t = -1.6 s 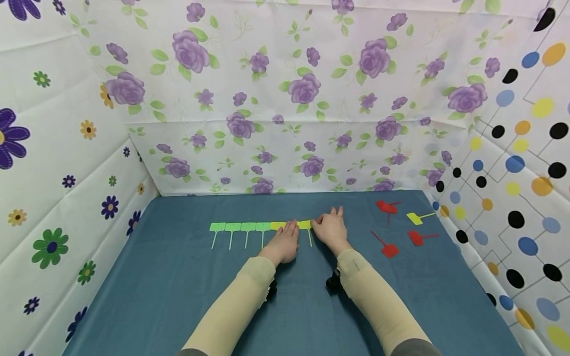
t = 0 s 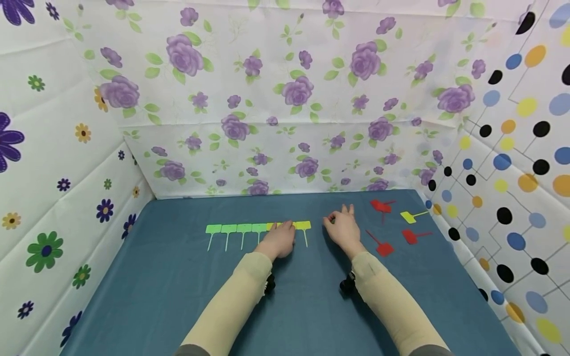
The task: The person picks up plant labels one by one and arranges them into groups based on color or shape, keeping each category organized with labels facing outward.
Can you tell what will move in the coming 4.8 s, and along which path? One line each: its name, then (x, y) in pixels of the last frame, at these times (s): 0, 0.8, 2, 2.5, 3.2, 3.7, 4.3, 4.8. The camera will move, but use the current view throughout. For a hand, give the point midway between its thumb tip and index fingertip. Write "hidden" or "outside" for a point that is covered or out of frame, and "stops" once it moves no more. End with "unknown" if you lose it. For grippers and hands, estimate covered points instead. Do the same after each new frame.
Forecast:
left hand: (292, 232) (293, 229) (306, 231) (307, 232) unknown
right hand: (322, 220) (324, 219) (340, 218) (372, 217) (404, 212) (403, 211) (406, 213) (409, 214)

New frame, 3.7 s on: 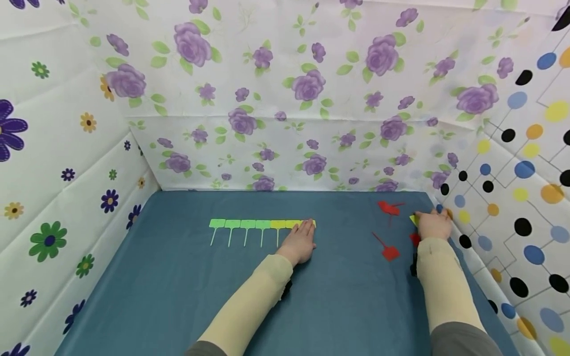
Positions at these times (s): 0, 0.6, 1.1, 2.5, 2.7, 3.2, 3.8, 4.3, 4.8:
yellow plant label: (415, 220) (416, 221) (416, 220) (376, 207) (365, 208) (346, 215) (328, 220) (325, 223) (323, 224)
right hand: (413, 214) (416, 216) (418, 217) (377, 206) (365, 207) (346, 215) (331, 219) stops

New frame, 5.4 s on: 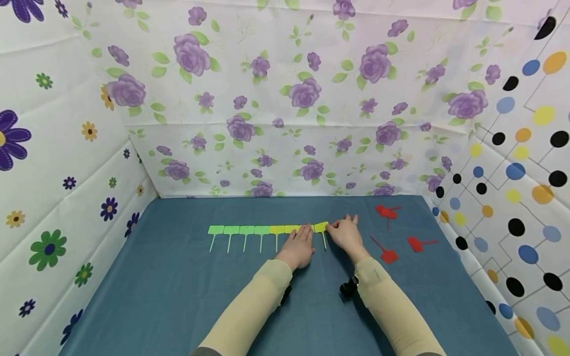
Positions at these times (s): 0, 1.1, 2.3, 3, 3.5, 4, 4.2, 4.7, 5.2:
right hand: (326, 226) (326, 227) (334, 229) (350, 236) (373, 243) (384, 250) stops

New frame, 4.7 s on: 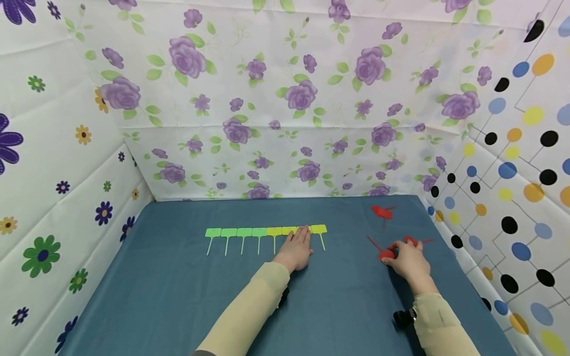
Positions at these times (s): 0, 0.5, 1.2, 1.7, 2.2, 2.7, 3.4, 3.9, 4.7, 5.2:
red plant label: (387, 254) (386, 254) (385, 254) (386, 253) (386, 254) (390, 254) (385, 238) (381, 229) (365, 224) (356, 221)
right hand: (381, 252) (381, 252) (380, 254) (381, 254) (382, 254) (383, 252) (381, 242) (379, 233) (367, 227) (360, 224)

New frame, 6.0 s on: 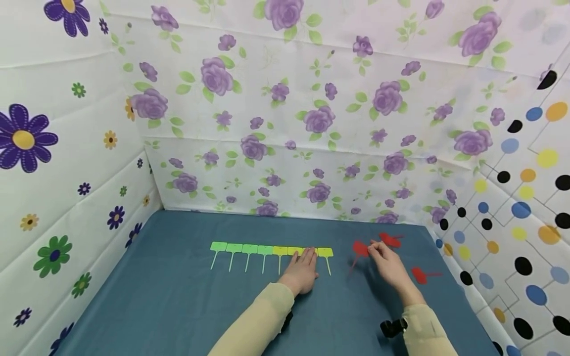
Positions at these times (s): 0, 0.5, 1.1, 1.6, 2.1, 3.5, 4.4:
red plant label: (361, 250) (357, 256) (351, 255) (346, 252) stops
right hand: (363, 247) (358, 251) (353, 249) (349, 247) (348, 244) (345, 249) (346, 241)

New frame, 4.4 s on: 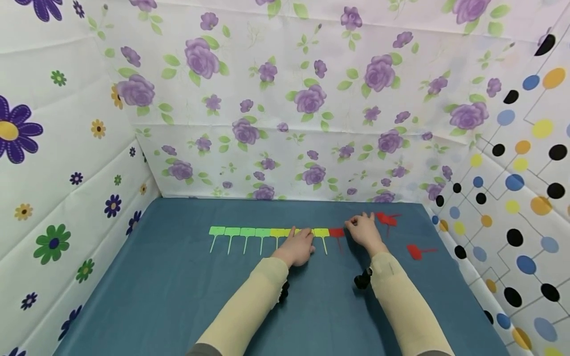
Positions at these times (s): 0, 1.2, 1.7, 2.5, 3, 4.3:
left hand: (311, 240) (315, 232) (327, 236) (339, 235) stops
right hand: (342, 223) (345, 222) (355, 225) (367, 228) (368, 228) (409, 250)

